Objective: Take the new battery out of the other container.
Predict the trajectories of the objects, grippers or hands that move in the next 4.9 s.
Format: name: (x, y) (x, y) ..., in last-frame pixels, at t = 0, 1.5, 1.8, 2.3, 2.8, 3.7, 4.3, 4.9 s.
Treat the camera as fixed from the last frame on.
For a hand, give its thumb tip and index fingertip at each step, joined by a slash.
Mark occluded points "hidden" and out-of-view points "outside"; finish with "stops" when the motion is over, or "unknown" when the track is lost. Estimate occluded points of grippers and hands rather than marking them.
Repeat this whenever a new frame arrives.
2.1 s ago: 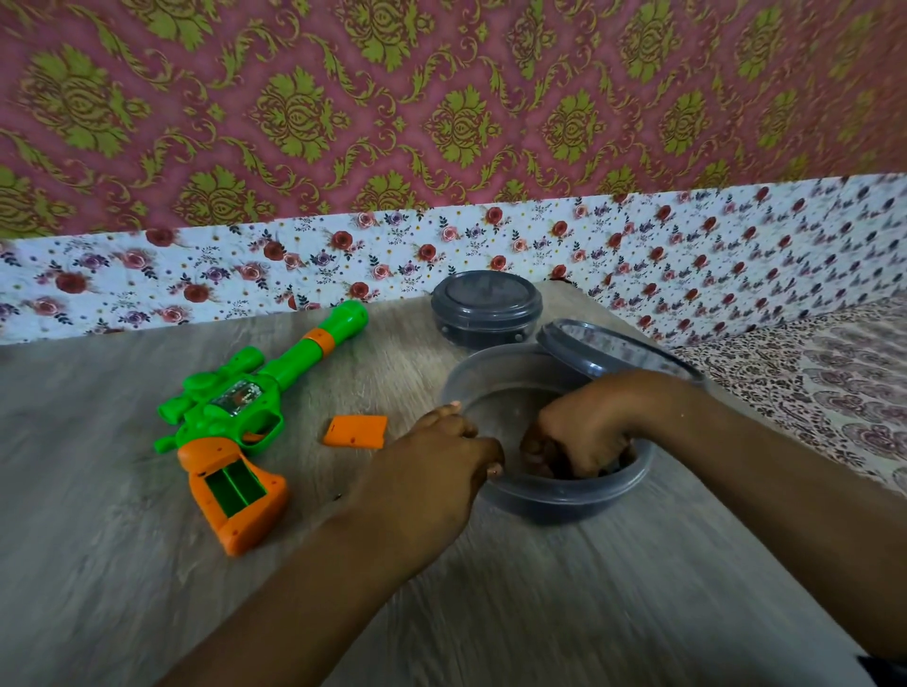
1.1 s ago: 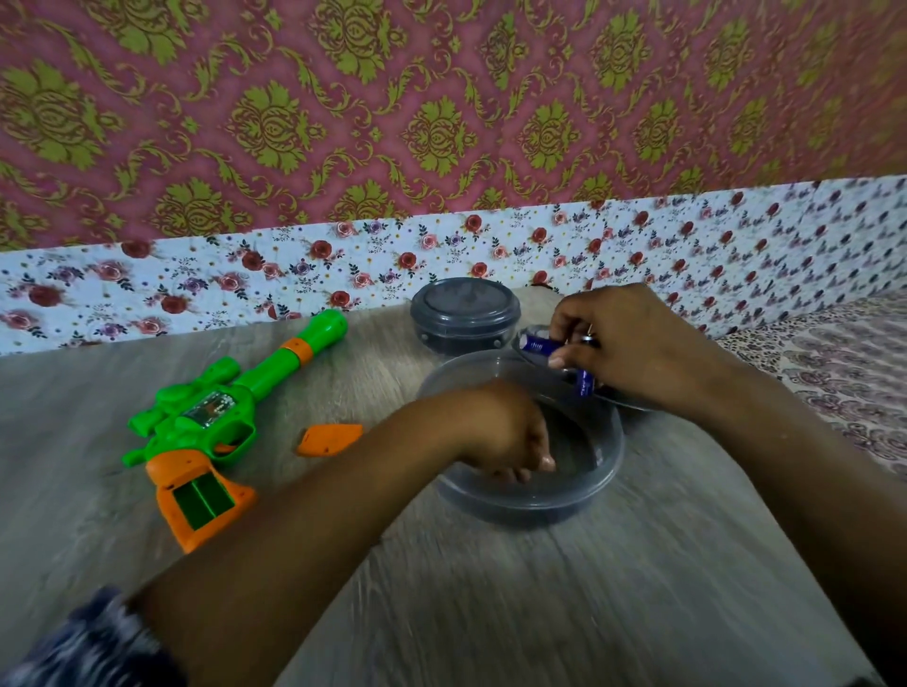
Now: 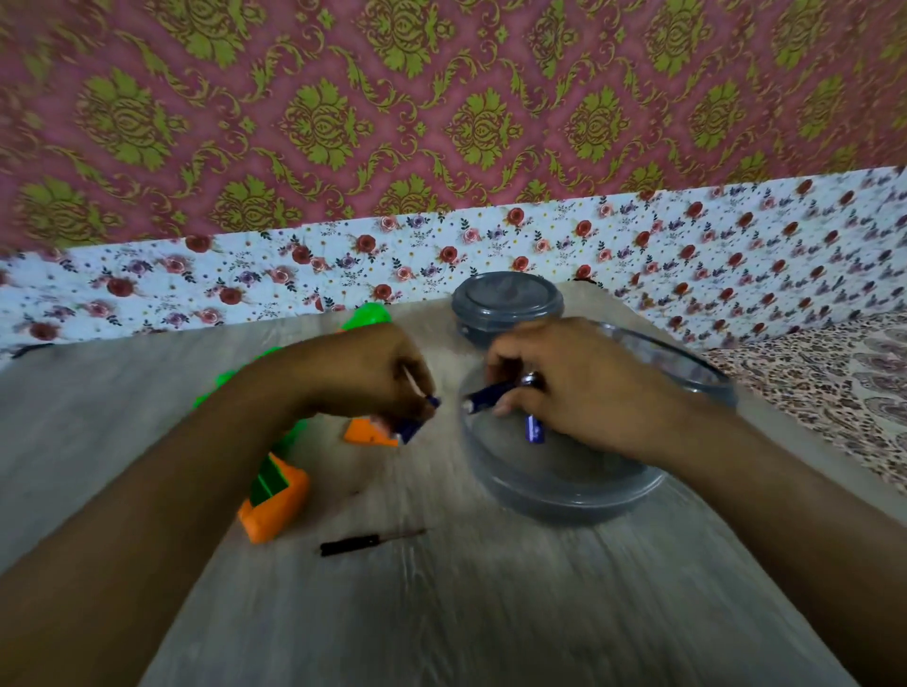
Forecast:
large translucent grey container: (564, 453) (564, 453) (564, 453) (564, 453) (572, 438) (563, 461) (574, 470) (581, 463)
large round grey lid: (666, 363) (666, 363) (666, 363) (666, 363) (630, 362) (575, 389) (576, 396) (581, 406)
purple AA battery: (534, 422) (428, 504) (432, 496) (439, 482) stops
purple AA battery: (414, 422) (392, 487) (393, 484) (366, 484) stops
purple AA battery: (488, 398) (419, 485) stops
left hand: (427, 407)/(433, 401) (407, 495)/(414, 471) (395, 490)/(409, 466) (400, 477)/(402, 435) (529, 452)/(494, 387) (519, 469)/(485, 367) (522, 464)/(545, 384) (540, 371)/(513, 332)
right hand: (484, 400)/(481, 381) (436, 502)/(416, 473) (434, 499)/(417, 490) (456, 452)/(451, 450) (624, 394)/(627, 355) (520, 481)/(506, 398) (561, 497)/(554, 385) (556, 364)/(551, 340)

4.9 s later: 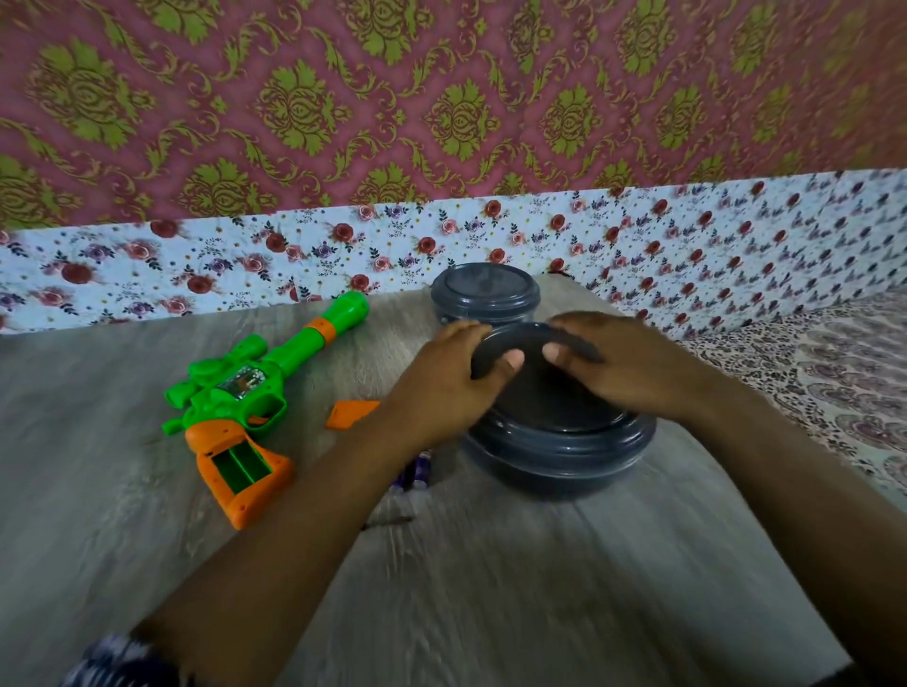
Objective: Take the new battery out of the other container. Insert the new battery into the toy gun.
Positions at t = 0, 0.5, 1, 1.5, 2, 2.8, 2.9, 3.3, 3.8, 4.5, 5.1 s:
green and orange toy gun: (247, 385) (247, 385) (247, 385) (247, 385) (247, 385) (249, 385) (250, 386) (248, 360) (260, 339) (282, 334) (285, 335)
large translucent grey container: (558, 446) (553, 452) (556, 448) (618, 420) (615, 413) (581, 401) stops
large round grey lid: (557, 392) (551, 401) (554, 396) (622, 370) (626, 365) (580, 353) stops
purple AA battery: (421, 472) (421, 472) (421, 472) (421, 472) (422, 466) (422, 456) (421, 455) (333, 381) (264, 399) (247, 411) (248, 418)
left hand: (522, 354)/(495, 318) (517, 359)/(488, 317) (480, 347)/(484, 338) (544, 349)/(529, 343) (541, 325)/(524, 335) (277, 431)/(241, 456) (273, 433)/(237, 460) (235, 399)/(217, 426) (201, 373)/(216, 380) (214, 377)/(236, 371) (217, 379)/(237, 368)
right hand: (538, 347)/(532, 325) (524, 355)/(529, 319) (540, 345)/(532, 320) (589, 350)/(588, 362) (575, 338)/(569, 342) (407, 490)/(432, 459) (404, 492)/(433, 462) (331, 417)/(315, 364) (263, 408)/(244, 373) (245, 408)/(234, 397) (251, 408)/(244, 413)

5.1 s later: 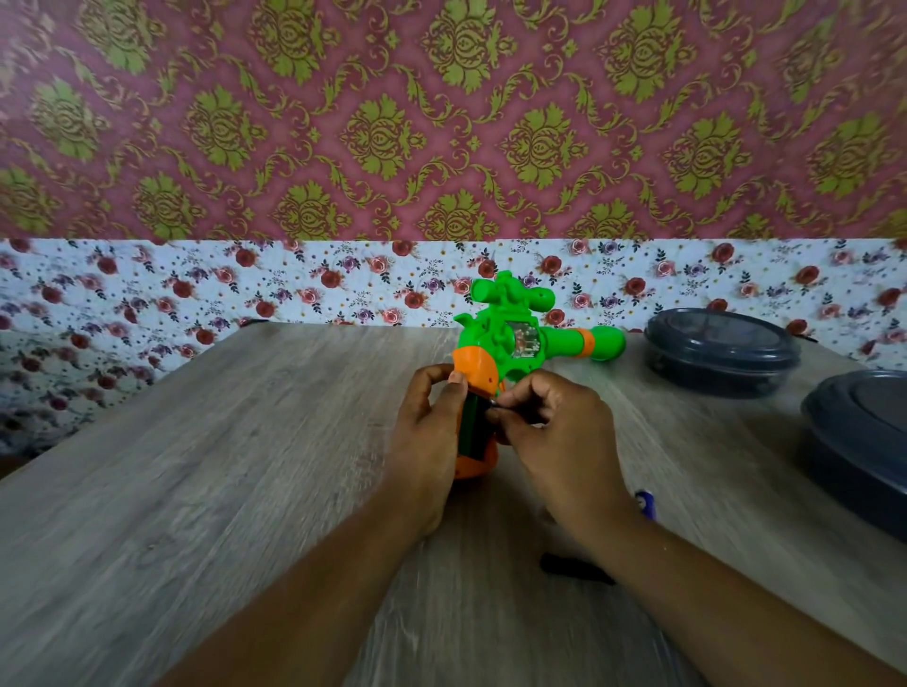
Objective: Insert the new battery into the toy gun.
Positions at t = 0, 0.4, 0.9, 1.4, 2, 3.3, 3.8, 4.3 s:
purple AA battery: (489, 415) (490, 416) (484, 424) (479, 424) (474, 428) hidden hidden (480, 429)
purple AA battery: (581, 499) (581, 499) (581, 499) (581, 499) hidden hidden (487, 412) (471, 418)
purple AA battery: (645, 504) (645, 504) (645, 504) (645, 504) (645, 504) (645, 504) (645, 504) (643, 531)
left hand: (457, 372)/(473, 366) (460, 371)/(474, 365) (458, 376)/(473, 375) (454, 372)/(476, 376) (456, 375)/(469, 374) (470, 378)/(489, 375) (489, 407)/(494, 400) (474, 400)/(470, 385)
right hand: (488, 406)/(490, 408) (494, 409)/(496, 413) (505, 433)/(476, 404) (514, 388)/(495, 391) (562, 519)/(596, 470) (479, 389)/(495, 392) (487, 411)/(491, 412) (648, 539)/(582, 462)

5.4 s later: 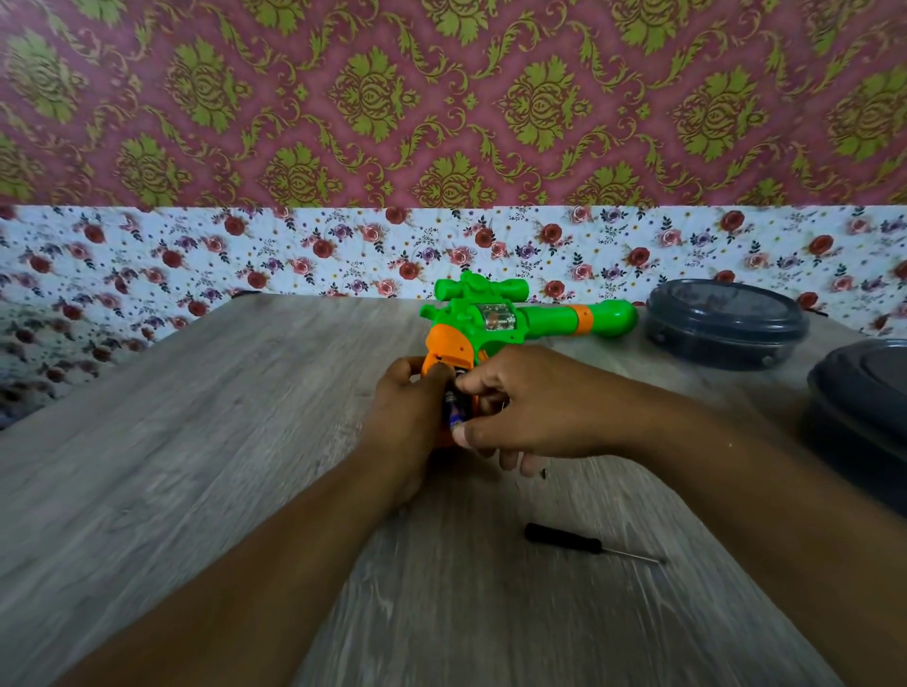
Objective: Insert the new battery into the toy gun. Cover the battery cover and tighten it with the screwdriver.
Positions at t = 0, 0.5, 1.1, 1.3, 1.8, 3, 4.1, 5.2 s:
green and orange toy gun: (490, 323) (481, 324) (482, 321) (483, 319) (475, 318) (471, 312) (479, 314) (482, 314)
orange battery cover: (572, 416) (572, 416) (572, 416) (572, 416) (572, 416) (458, 364) (442, 373) (455, 381)
purple AA battery: (453, 407) (442, 397) (446, 390) (450, 388) (453, 388) hidden hidden hidden
left hand: (448, 370)/(453, 370) (441, 381)/(454, 384) (434, 363)/(450, 376) (442, 357)/(446, 357) (428, 360)/(444, 364) (405, 339)/(451, 350) (424, 341)/(437, 350) (423, 340)/(437, 348)
right hand: (452, 423)/(462, 429) (430, 396)/(425, 389) (458, 389)/(439, 389) (465, 395)/(437, 390) (485, 372)/(453, 368) (456, 397)/(447, 319) (525, 390)/(509, 382) (469, 392)/(468, 395)

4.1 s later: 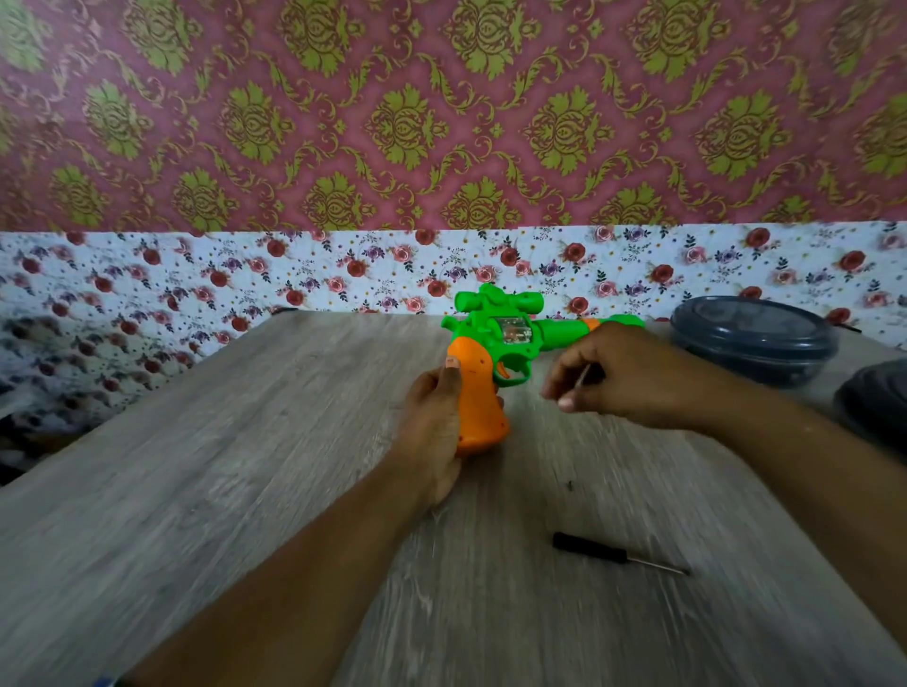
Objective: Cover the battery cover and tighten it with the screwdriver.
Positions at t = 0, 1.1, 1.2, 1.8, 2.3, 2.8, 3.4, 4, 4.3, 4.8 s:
green and orange toy gun: (507, 334) (509, 334) (513, 329) (523, 329) (520, 330) (517, 334) (504, 334) (510, 333) (479, 340) (474, 338)
orange battery cover: (478, 392) (487, 399) (481, 399) (470, 415) (466, 418) (459, 419) (467, 402) stops
small black screwdriver: (614, 554) (614, 554) (614, 554) (614, 554) (614, 554) (614, 554) (614, 554) (597, 522) (490, 373) (470, 356)
tiny dark screw: (570, 484) hidden hidden hidden hidden hidden (452, 394) stops
left hand: (456, 360)/(468, 368) (455, 358)/(467, 365) (460, 359)/(473, 367) (476, 363)/(484, 364) (475, 360)/(479, 361) (471, 362)/(475, 370) (451, 357)/(467, 368) stops
right hand: (551, 407)/(536, 399) (498, 407)/(498, 411) (485, 394)/(485, 400) (471, 383)/(467, 386) (479, 398)/(467, 395) (481, 411)/(469, 410) (540, 464)/(554, 454) (547, 522)/(562, 509) (469, 353)/(476, 350) (468, 340)/(458, 341)

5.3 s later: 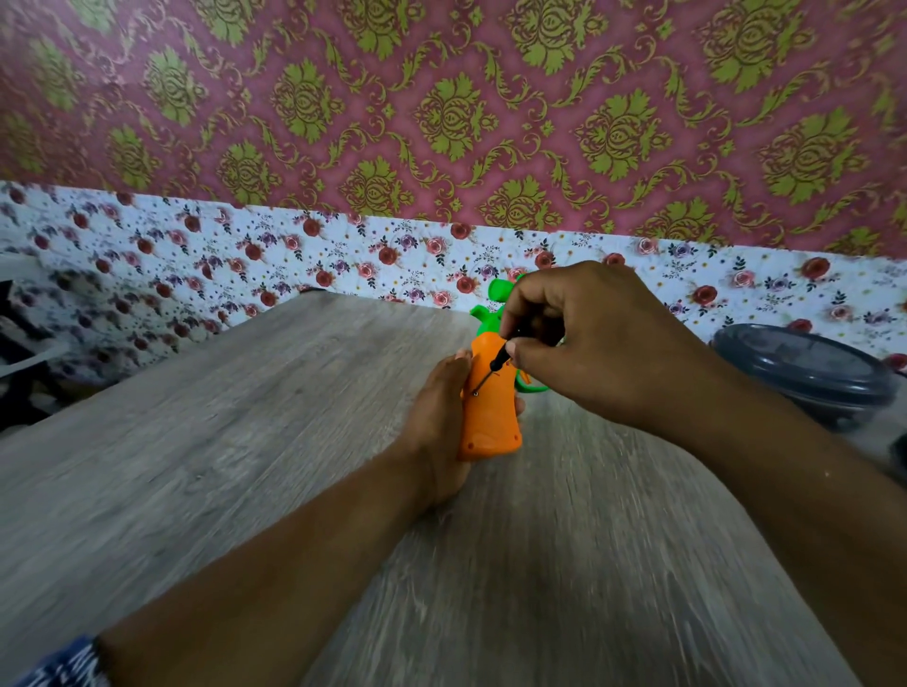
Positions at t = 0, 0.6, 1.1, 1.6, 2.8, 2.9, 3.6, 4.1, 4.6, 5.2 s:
green and orange toy gun: (499, 336) (500, 333) (500, 330) (503, 326) (504, 329) (503, 327) (497, 329) (497, 330) (497, 329) (517, 324)
small black screwdriver: (502, 357) (504, 360) (505, 356) (505, 368) (506, 373) (498, 379) (494, 382) (498, 379) (508, 374) (529, 373)
left hand: (467, 352)/(499, 361) (467, 353)/(496, 361) (470, 354)/(494, 357) (469, 355)/(493, 356) (473, 350)/(501, 355) (465, 348)/(510, 361) (456, 341)/(512, 361) (449, 342)/(508, 354) (455, 344)/(512, 365) (481, 358)/(504, 358)
right hand: (502, 342)/(495, 341) (505, 345)/(501, 347) (485, 319)/(517, 342) (483, 335)/(533, 359) (477, 365)/(502, 350) (492, 360)/(495, 339) (494, 344)/(488, 319) (479, 358)/(489, 341) (474, 371)/(488, 332) (516, 372)/(517, 354)

